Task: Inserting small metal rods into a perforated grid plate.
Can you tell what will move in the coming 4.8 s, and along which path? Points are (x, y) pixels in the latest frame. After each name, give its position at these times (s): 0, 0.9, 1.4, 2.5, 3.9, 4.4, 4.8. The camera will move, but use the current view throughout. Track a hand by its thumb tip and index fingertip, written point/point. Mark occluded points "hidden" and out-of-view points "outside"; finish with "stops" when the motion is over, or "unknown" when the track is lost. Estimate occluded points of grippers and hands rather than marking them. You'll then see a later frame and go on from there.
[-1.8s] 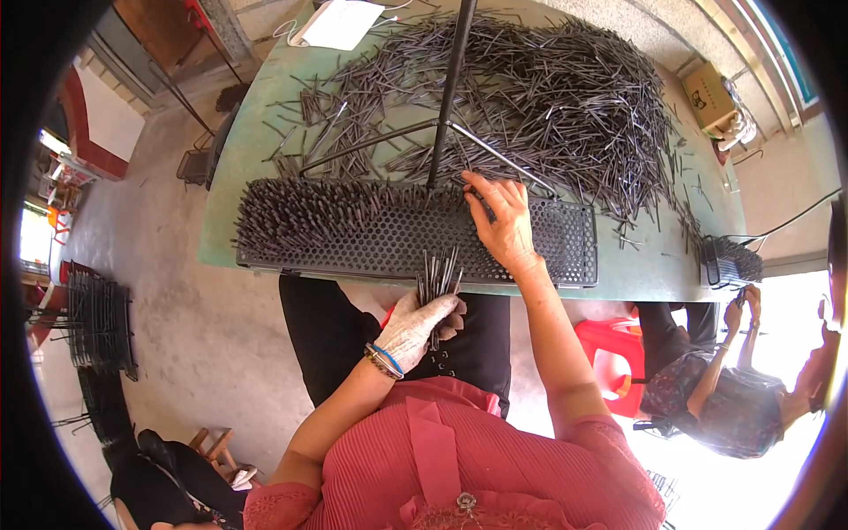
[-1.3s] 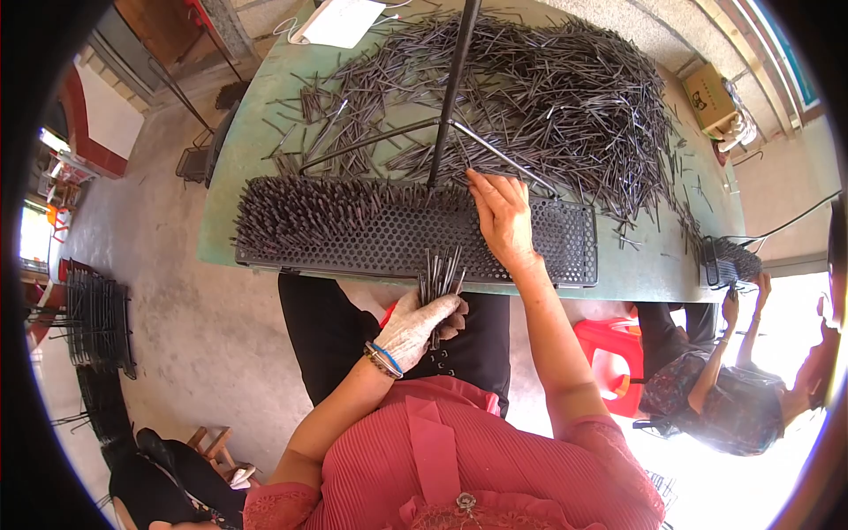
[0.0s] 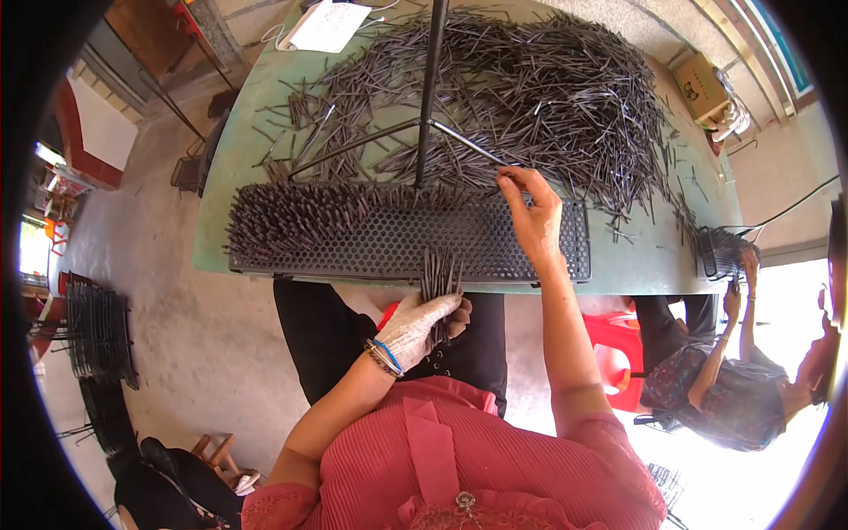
small pinch of dark metal rods: (494, 187) hidden hidden (477, 187) (461, 190) hidden hidden
right hand: (503, 182)/(504, 171) (485, 191)/(485, 172) (491, 196)/(491, 180) (482, 186)/(489, 174) (469, 196)/(469, 179) (471, 212)/(475, 202) (455, 268)/(458, 272)

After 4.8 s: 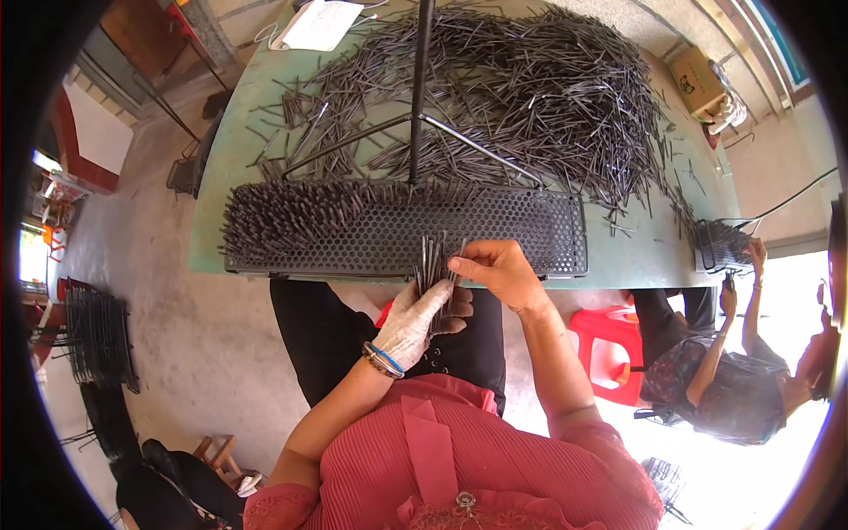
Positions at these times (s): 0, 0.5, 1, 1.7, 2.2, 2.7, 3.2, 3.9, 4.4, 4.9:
small pinch of dark metal rods: (458, 257) (510, 187) (506, 184) (503, 185) (505, 186) (505, 185) (510, 185) (496, 191) (501, 187) (499, 183)
right hand: (451, 264)/(455, 268) (524, 180)/(527, 172) (527, 175)/(527, 167) (521, 180)/(522, 172) (525, 179)/(525, 170) (528, 177)/(527, 170) (532, 181)/(526, 176) (506, 193)/(506, 182) (508, 190)/(511, 182) (506, 184)/(518, 163)

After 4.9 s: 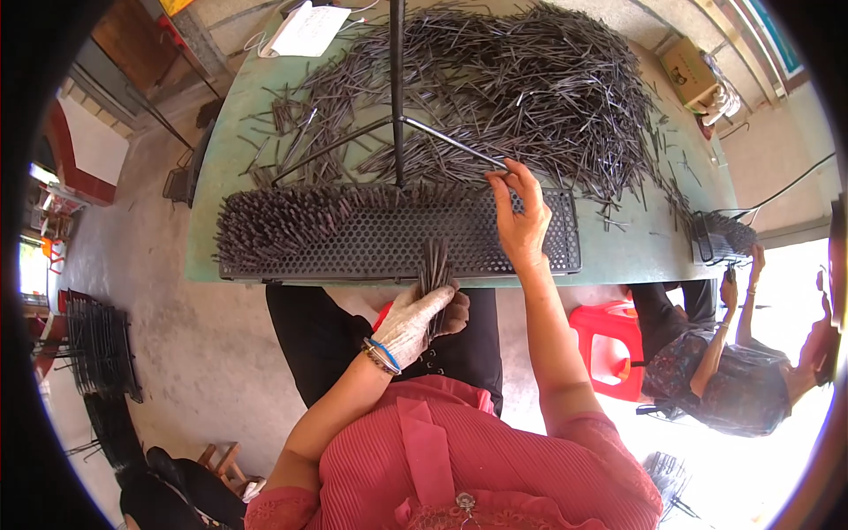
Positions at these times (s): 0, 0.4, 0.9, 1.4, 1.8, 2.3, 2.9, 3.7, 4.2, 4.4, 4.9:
small pinch of dark metal rods: hidden hidden hidden hidden hidden hidden (477, 209) (478, 182) stops
right hand: (493, 183)/(504, 160) (489, 179)/(498, 161) (490, 175)/(501, 161) (486, 181)/(494, 162) (480, 178)/(483, 173) (454, 237)/(459, 228) (489, 196)/(485, 187) (488, 176)/(494, 168) (498, 178)/(504, 171) stops

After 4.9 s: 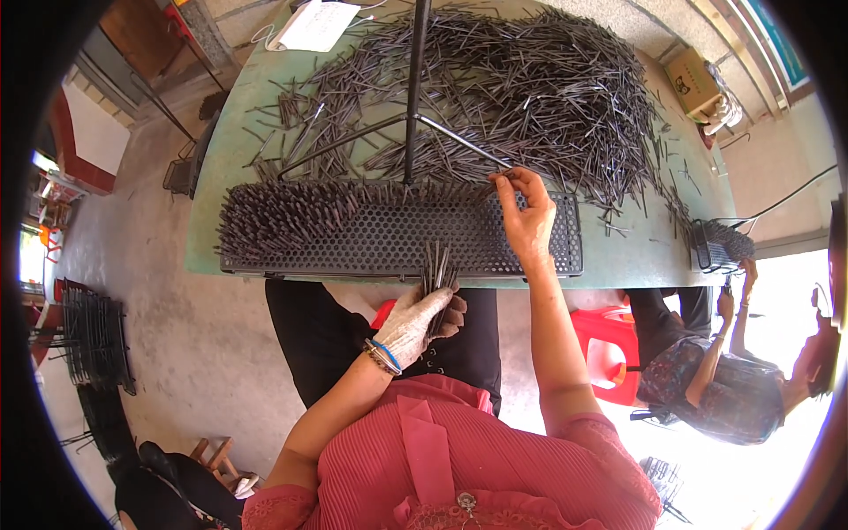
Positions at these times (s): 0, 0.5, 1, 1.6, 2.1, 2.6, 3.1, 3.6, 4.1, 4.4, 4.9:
bundle of thin dark metal rods: (437, 278) (438, 278) (437, 277) (439, 276) (438, 274) (452, 274) (449, 277) (447, 279) (449, 279) (453, 279) (468, 282)
small pinch of dark metal rods: hidden hidden hidden hidden hidden (470, 250) (516, 185) (516, 187) (505, 186) (504, 187) hidden
right hand: (501, 181)/(508, 174) (497, 185)/(505, 173) (484, 184)/(485, 173) (488, 182)/(486, 169) (493, 195)/(492, 174) (474, 241)/(468, 246) (528, 176)/(531, 170) (530, 176)/(537, 173) (509, 185)/(518, 177) (512, 186)/(516, 179) (465, 260)/(462, 260)

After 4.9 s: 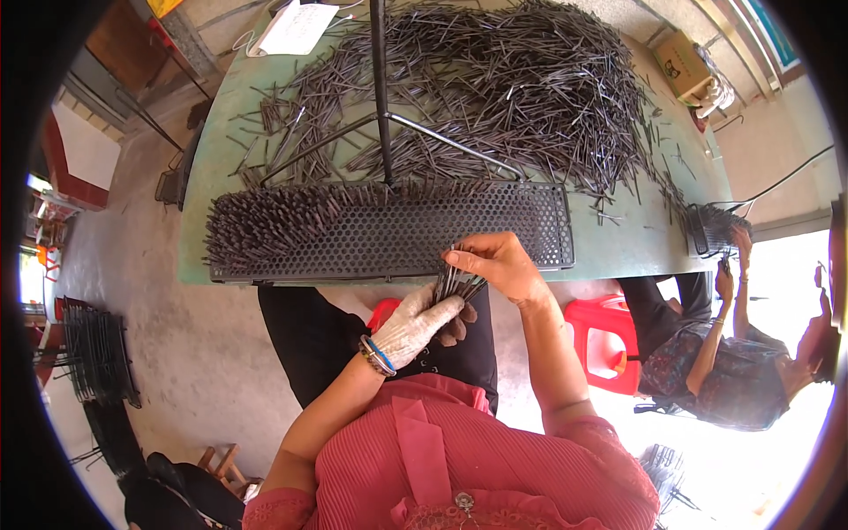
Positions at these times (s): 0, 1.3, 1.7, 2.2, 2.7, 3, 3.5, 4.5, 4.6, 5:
small pinch of dark metal rods: (450, 265) (511, 177) (505, 183) (496, 183) (492, 185) (494, 185) hidden hidden hidden hidden
right hand: (450, 258)/(449, 258) (524, 165)/(527, 158) (514, 178)/(515, 171) (504, 182)/(504, 174) (501, 184)/(502, 170) (504, 187)/(505, 172) (500, 193)/(503, 167) (519, 174)/(514, 150) stops

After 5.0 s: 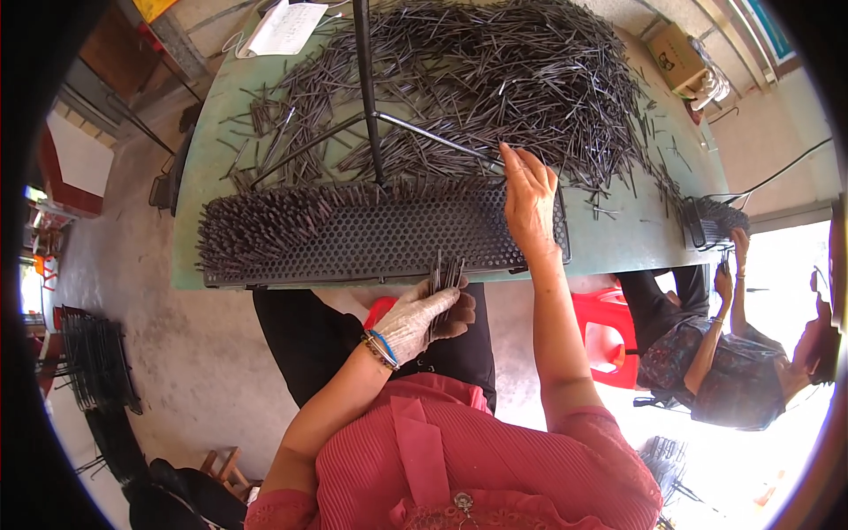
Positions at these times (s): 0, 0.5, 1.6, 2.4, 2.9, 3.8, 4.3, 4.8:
small pinch of dark metal rods: hidden (451, 269) (480, 181) hidden hidden hidden hidden hidden
small pinch of dark metal rods: hidden hidden hidden hidden (451, 264) (497, 181) (488, 183) hidden
right hand: (511, 173)/(507, 146) (453, 259)/(454, 255) (494, 176)/(495, 166) (481, 188)/(482, 172) (455, 256)/(451, 253) (507, 176)/(509, 167) (494, 186)/(496, 166) (494, 203)/(497, 188)

